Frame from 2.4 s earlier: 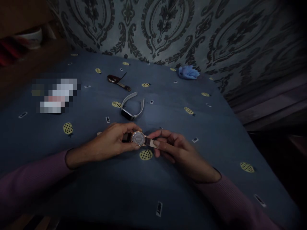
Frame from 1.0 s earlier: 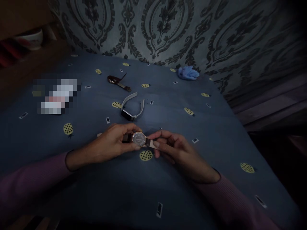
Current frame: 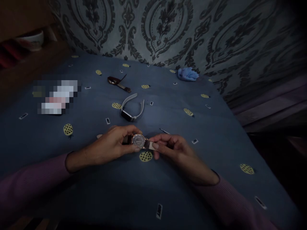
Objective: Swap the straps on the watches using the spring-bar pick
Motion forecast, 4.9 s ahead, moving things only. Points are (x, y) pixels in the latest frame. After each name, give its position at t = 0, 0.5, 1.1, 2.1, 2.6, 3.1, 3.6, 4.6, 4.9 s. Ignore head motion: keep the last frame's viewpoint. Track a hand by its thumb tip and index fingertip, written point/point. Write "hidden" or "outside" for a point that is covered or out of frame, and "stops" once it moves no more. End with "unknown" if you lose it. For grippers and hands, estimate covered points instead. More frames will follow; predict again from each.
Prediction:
brown leather strap half with beige lining: (152, 146) (152, 145) (152, 146) (154, 154) (155, 149) (154, 149) (155, 148) (156, 146) (156, 146)
left hand: (141, 148)/(143, 140) (142, 149)/(145, 141) (140, 150)/(144, 141) (140, 153)/(146, 144) (142, 153)/(146, 147) (142, 153)/(146, 144) (142, 152)/(146, 144) (142, 151)/(145, 138) (143, 151)/(145, 139)
right hand: (149, 142)/(146, 143) (148, 143)/(144, 144) (149, 143)/(144, 144) (150, 144)/(151, 155) (149, 148)/(149, 158) (148, 146)/(149, 157) (150, 146)/(149, 155) (152, 142)/(154, 144) (153, 141)/(150, 146)

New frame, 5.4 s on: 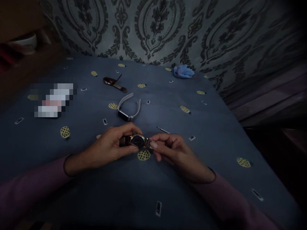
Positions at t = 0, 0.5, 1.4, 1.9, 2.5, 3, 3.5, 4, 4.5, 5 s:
round rose-gold watch with leather strap: (137, 141) (138, 141) (138, 143) (137, 144) (136, 150) (136, 152) (135, 152) (133, 148) (132, 145) (130, 144)
brown leather strap half with beige lining: (152, 145) (151, 145) (153, 146) (152, 146) (152, 148) (152, 151) (151, 151) (151, 148) stops
left hand: (139, 148)/(141, 139) (140, 150)/(142, 140) (140, 150)/(146, 138) (139, 150)/(147, 140) (143, 154)/(144, 149) (142, 154)/(141, 155) (142, 156)/(142, 155) (140, 154)/(140, 151) (144, 149)/(143, 149) (143, 148)/(142, 152)
right hand: (147, 141)/(144, 147) (146, 143)/(145, 148) (146, 148)/(146, 155) (146, 146)/(143, 154) (144, 148)/(141, 157) (142, 152)/(146, 163) (143, 151)/(145, 161) (146, 149)/(140, 151) (149, 139)/(151, 150) (146, 140)/(148, 151)

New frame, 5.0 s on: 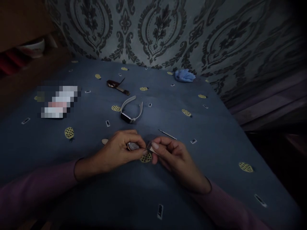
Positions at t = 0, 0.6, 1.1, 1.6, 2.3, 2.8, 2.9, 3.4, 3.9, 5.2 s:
round rose-gold watch with leather strap: (133, 146) (131, 144) (130, 141) (130, 141) (130, 141) (130, 141) (130, 141) (130, 141) (135, 142) (136, 146)
brown leather strap half with beige lining: (153, 149) (157, 145) (159, 146) (158, 147) (158, 146) (157, 147) (155, 147) (151, 146) (155, 146) (150, 151)
left hand: (145, 150)/(144, 154) (144, 149)/(143, 154) (144, 147)/(141, 152) (145, 147)/(141, 151) (145, 146)/(141, 151) (144, 146)/(141, 151) (144, 146)/(141, 151) (147, 143)/(144, 149) (143, 153)/(139, 138) (145, 157)/(142, 146)
right hand: (149, 142)/(150, 153) (153, 138)/(151, 143) (154, 136)/(152, 141) (152, 136)/(152, 141) (152, 136)/(151, 141) (151, 137)/(150, 142) (150, 138)/(148, 142) (147, 141)/(141, 140) (150, 139)/(149, 142) (145, 147)/(141, 153)

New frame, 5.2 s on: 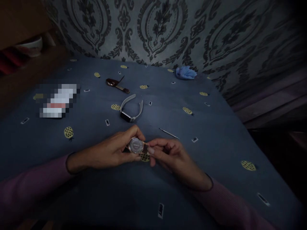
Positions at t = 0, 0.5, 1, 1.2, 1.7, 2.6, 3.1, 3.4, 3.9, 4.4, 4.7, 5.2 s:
round rose-gold watch with leather strap: (136, 146) (135, 144) (136, 147) (137, 148) (140, 153) (167, 151) (168, 145) (164, 146) (151, 149) stops
brown leather strap half with beige lining: (150, 150) (150, 149) (150, 151) (151, 152) (154, 156) (181, 168) (188, 163) (195, 156) (193, 141) (185, 129) (186, 127) (185, 122)
smartwatch with grey band: (126, 117) (126, 117) (126, 117) (126, 117) (126, 117) (126, 117) (126, 117) (126, 117) (128, 118) (102, 119) (104, 118) (101, 117)
left hand: (145, 156)/(142, 146) (144, 156)/(140, 146) (144, 158)/(142, 147) (144, 159)/(143, 148) (145, 163)/(143, 152) (162, 150)/(180, 152) (146, 139)/(153, 138) (163, 152)/(163, 146) (130, 120)/(129, 120) (103, 121)/(102, 126) (106, 117)/(110, 115) (139, 114)/(139, 104)
right hand: (145, 146)/(141, 152) (147, 145)/(145, 149) (145, 148)/(141, 152) (145, 148)/(142, 152) (146, 150)/(147, 158) (175, 155)/(169, 156) (187, 159)/(180, 153) (197, 153)/(190, 149) (192, 137)/(189, 136) (179, 123)/(183, 124) (180, 122)/(182, 122) (179, 118)/(184, 117)

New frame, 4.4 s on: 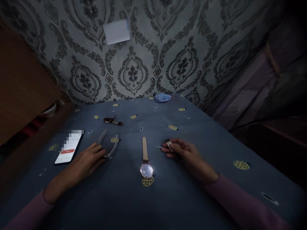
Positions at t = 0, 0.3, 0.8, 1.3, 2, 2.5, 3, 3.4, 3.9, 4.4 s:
brown leather strap half with beige lining: (170, 146) (170, 145) (169, 140) (160, 153) (152, 160) (152, 161) (152, 160) (153, 159) (160, 154) (159, 156)
left hand: (105, 156)/(105, 161) (107, 152)/(110, 149) (134, 142)/(133, 133) (142, 145)/(147, 145) (151, 161)/(149, 161) (151, 162)/(149, 161) (150, 159)/(150, 161) (150, 158)/(147, 161) (149, 157)/(148, 160) (153, 159)/(151, 164)
right hand: (164, 143)/(168, 142) (165, 142)/(167, 141) (164, 138)/(168, 137) (157, 149)/(157, 148) (149, 159)/(147, 154) (150, 160)/(146, 154) (148, 158)/(147, 154) (150, 156)/(149, 153) (151, 154)/(152, 154) (148, 158)/(151, 158)

